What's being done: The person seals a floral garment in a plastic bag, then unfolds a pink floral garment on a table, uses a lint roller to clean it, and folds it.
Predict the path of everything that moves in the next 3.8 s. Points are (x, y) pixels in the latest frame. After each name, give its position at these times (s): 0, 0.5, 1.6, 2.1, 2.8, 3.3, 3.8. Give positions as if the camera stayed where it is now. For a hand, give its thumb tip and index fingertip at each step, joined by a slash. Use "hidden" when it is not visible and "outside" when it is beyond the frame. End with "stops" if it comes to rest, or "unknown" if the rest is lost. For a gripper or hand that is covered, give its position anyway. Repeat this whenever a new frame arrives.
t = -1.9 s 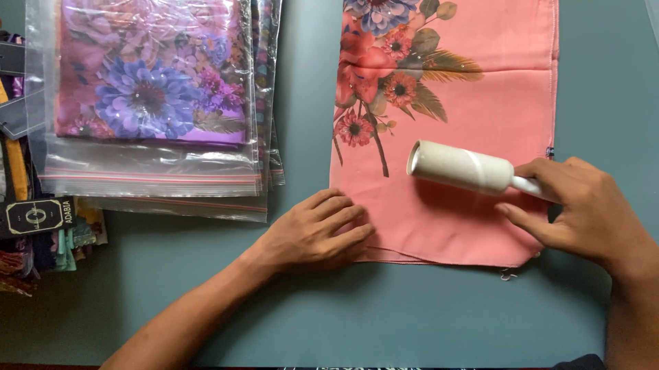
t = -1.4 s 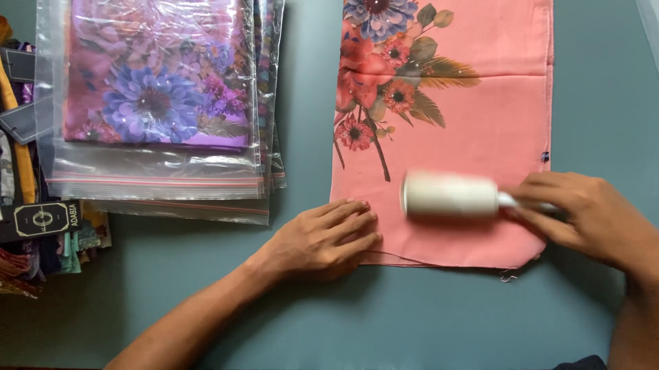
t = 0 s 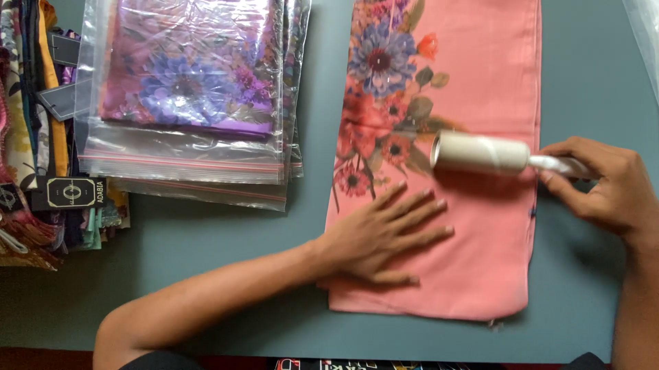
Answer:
white lint roller: (496, 156) (496, 162) (568, 3) outside (444, 39) (399, 40) (386, 76)
pink floral garment: (440, 135) (429, 159) (433, 153) stops
left hand: (418, 283)/(452, 231) (411, 306)/(445, 241) (402, 236)/(423, 175) stops
right hand: (544, 175)/(541, 160) (545, 165)/(540, 151) (596, 5)/(592, 6) outside/(581, 23) (482, 46)/(499, 38) (434, 62)/(461, 48) (431, 71)/(445, 63)

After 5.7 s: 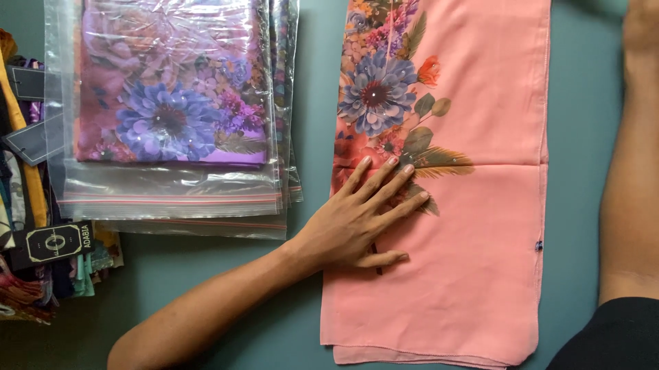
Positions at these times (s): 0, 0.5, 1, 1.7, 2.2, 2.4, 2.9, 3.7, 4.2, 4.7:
white lint roller: hidden hidden hidden (396, 340) (404, 287) (409, 299) (410, 235) (434, 196) (443, 318) (460, 298)
left hand: (409, 260)/(427, 195) (409, 260)/(427, 197) (401, 267)/(422, 201) (354, 173)/(367, 142) (373, 162)/(372, 160) (375, 161)/(375, 157) (369, 162)/(381, 154) (390, 201)/(392, 164) (369, 169)/(386, 143) (379, 175)/(398, 160)

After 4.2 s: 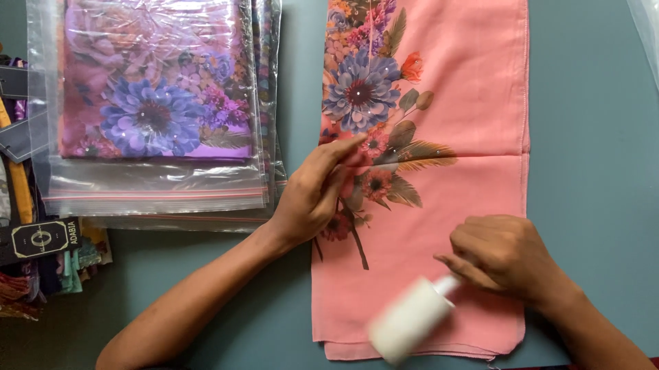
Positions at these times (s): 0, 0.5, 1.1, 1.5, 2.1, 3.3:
white lint roller: (420, 311) (437, 292) (485, 278) (497, 279) (493, 155) (550, 88)
left hand: (345, 165)/(361, 139) (355, 172)/(374, 157) (370, 191)/(381, 169) (374, 200)/(382, 167) (385, 231)/(388, 157) (387, 232)/(390, 158)
right hand: (440, 254)/(470, 256) (464, 232)/(500, 244) (516, 185)/(551, 219) (513, 195)/(550, 222) (532, 187)/(539, 173) (577, 150)/(577, 126)

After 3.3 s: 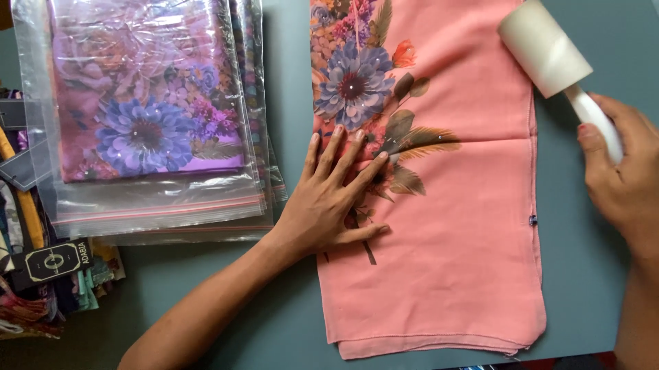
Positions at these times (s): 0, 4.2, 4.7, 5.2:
left hand: (390, 230)/(385, 154) (394, 242)/(392, 170) (394, 242)/(393, 172) (391, 252)/(389, 185)

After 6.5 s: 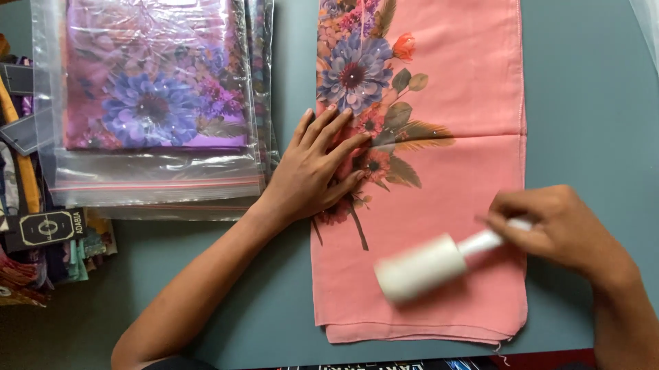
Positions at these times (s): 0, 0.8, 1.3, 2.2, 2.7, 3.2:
white lint roller: (437, 263) (478, 266) (515, 301) (508, 263) (509, 257) (522, 122)
right hand: (485, 222)/(501, 231) (517, 205)/(541, 222) (521, 208)/(559, 224) (547, 190)/(581, 218) (553, 173)/(578, 212) (575, 155)/(577, 157)

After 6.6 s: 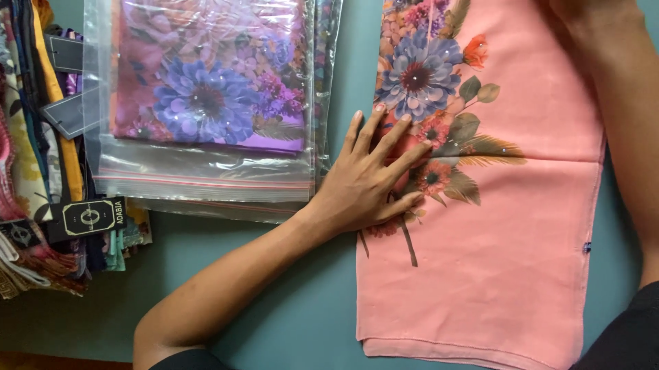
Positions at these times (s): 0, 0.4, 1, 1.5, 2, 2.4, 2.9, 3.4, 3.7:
white lint roller: hidden (450, 10) (406, 294) (443, 322) (487, 185) (524, 320) (543, 298) (598, 325) (598, 328)
left hand: (425, 197)/(429, 144) (427, 238)/(439, 160) (359, 242)/(362, 132) (410, 167)/(428, 152) (411, 168)/(425, 156) (411, 170)/(427, 156) (425, 197)/(429, 153) stops

